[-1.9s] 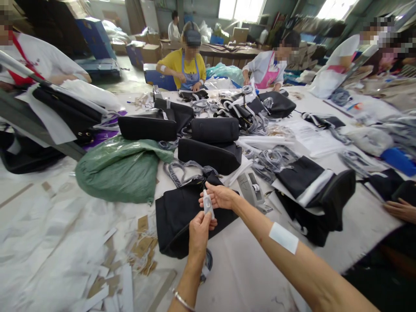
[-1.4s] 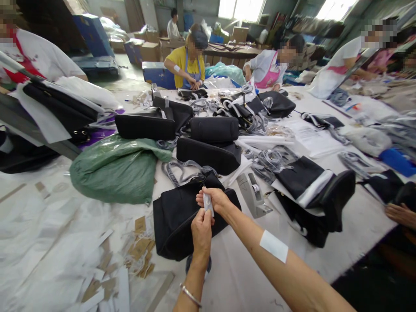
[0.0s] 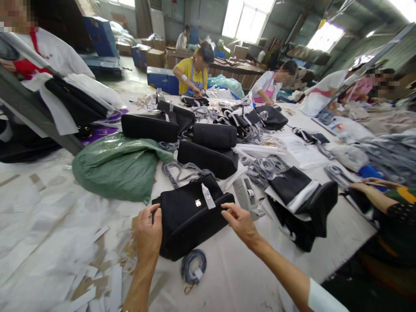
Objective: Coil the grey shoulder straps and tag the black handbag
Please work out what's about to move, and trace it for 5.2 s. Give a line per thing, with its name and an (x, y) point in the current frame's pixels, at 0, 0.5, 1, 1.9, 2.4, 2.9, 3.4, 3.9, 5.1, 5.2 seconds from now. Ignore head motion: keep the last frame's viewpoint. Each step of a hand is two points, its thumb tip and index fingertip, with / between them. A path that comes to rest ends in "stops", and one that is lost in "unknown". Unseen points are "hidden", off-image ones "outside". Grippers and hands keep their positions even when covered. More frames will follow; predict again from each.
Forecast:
black handbag with gold clasp: (192, 218) (194, 219) (195, 216) (208, 209) (200, 210) (197, 216) (197, 224) (203, 218) (212, 230) (215, 232)
left hand: (159, 210)/(160, 208) (160, 207)/(155, 209) (169, 201)/(157, 200) (176, 188)/(165, 182) (161, 209)/(156, 204) (175, 222)/(172, 224) (197, 187)/(198, 182) (191, 176)/(195, 179) (222, 193)/(223, 200) (226, 193)/(227, 201)
right hand: (223, 212)/(221, 210) (233, 203)/(231, 201) unknown

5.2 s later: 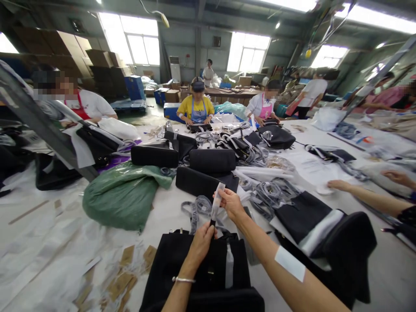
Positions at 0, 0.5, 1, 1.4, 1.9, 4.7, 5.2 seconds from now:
black handbag with gold clasp: (202, 276) (209, 281) (212, 286) (211, 293) (210, 303) hidden hidden
left hand: (215, 225)/(217, 235) (225, 230)/(226, 239) (230, 234)/(231, 243) (230, 236)/(231, 242) (231, 240)/(232, 244) unknown
right hand: (218, 189)/(219, 190) (233, 188)/(232, 190) (242, 193)/(238, 195) (230, 227)/(227, 228) (225, 236)/(224, 236) unknown

